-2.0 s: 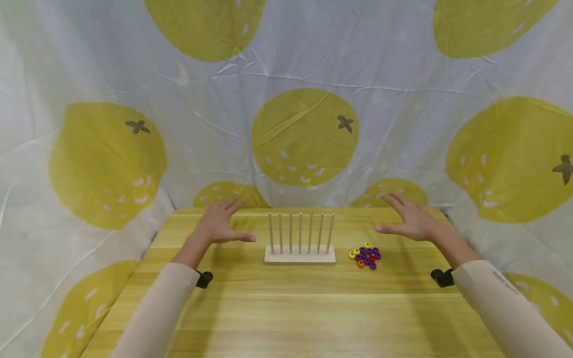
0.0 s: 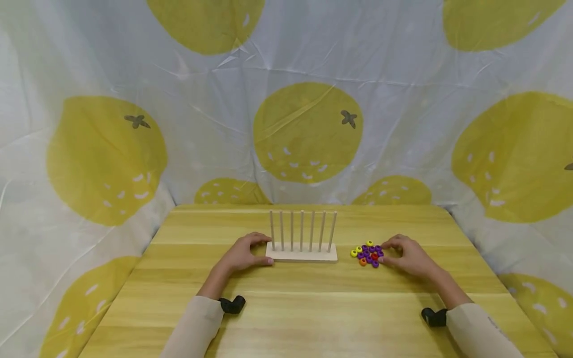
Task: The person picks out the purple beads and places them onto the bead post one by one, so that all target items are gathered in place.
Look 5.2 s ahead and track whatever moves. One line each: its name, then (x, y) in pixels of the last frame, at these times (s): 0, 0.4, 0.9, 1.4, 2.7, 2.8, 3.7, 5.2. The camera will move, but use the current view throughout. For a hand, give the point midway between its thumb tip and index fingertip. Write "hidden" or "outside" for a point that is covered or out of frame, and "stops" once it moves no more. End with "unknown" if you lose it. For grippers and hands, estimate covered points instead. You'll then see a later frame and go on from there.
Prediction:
purple bead: (381, 254) (380, 253) (384, 252) (382, 245) (352, 212) (349, 210) (307, 205) (272, 211)
right hand: (374, 255) (375, 254) (378, 254) (377, 248) (345, 216) (342, 214) (300, 210) (264, 215)

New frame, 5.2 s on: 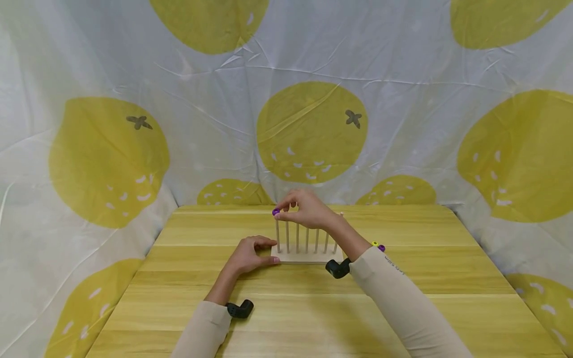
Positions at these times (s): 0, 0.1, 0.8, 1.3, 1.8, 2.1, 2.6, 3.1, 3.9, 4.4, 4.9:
purple bead: (276, 212) (276, 212) (279, 251) stops
right hand: (269, 217) (269, 217) (272, 215) (286, 213) (316, 209) (334, 211) (364, 226) (378, 236) (381, 246) (379, 248) (378, 250)

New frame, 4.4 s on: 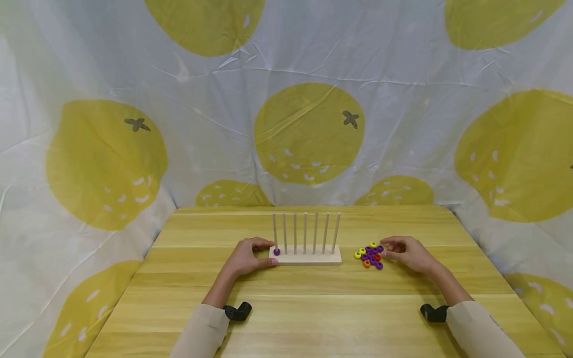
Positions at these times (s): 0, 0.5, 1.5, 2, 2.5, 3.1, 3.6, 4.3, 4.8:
purple bead: (380, 249) (380, 248) (384, 240) (380, 234) (371, 224) (355, 210) (336, 203) (304, 202) (289, 203)
right hand: (377, 249) (376, 251) (380, 243) (375, 237) (366, 227) (351, 214) (331, 206) (299, 206) (283, 207)

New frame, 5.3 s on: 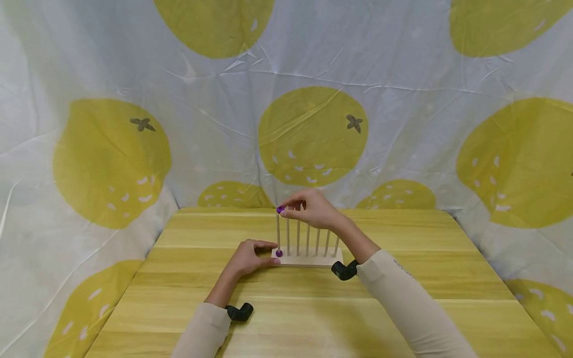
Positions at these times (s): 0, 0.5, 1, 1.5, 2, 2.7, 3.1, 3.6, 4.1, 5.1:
purple bead: (280, 210) (277, 211) (277, 213) (279, 251) stops
right hand: (274, 214) (271, 215) (271, 218) (272, 218) (279, 214) (313, 207) (334, 212) (359, 224) (374, 238) (380, 266)

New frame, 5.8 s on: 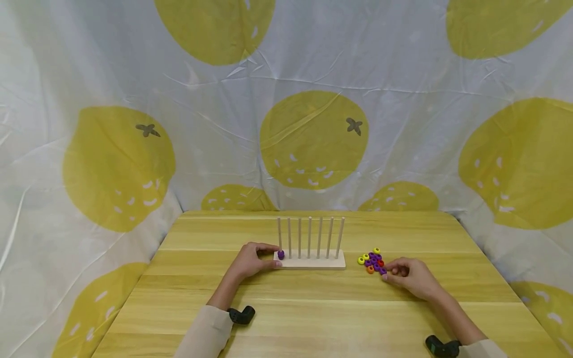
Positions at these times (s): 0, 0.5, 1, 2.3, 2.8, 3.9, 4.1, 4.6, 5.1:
purple bead: (382, 271) (382, 270) (383, 262) (354, 210) (334, 204) (290, 208) (285, 210) (279, 214) (279, 214)
right hand: (379, 274) (379, 272) (379, 265) (348, 215) (327, 207) (283, 213) (278, 214) (272, 218) (272, 219)

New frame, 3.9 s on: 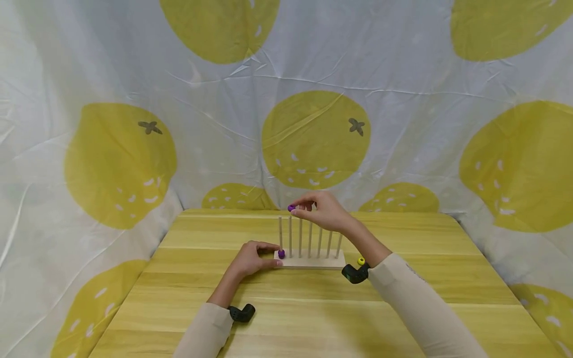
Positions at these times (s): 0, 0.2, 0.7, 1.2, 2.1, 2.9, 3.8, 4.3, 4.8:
purple bead: (291, 208) (286, 209) (280, 213) (280, 214) (281, 248) stops
right hand: (285, 212) (280, 213) (273, 217) (273, 219) (284, 213) (321, 210) (368, 231) (378, 243) (379, 252)

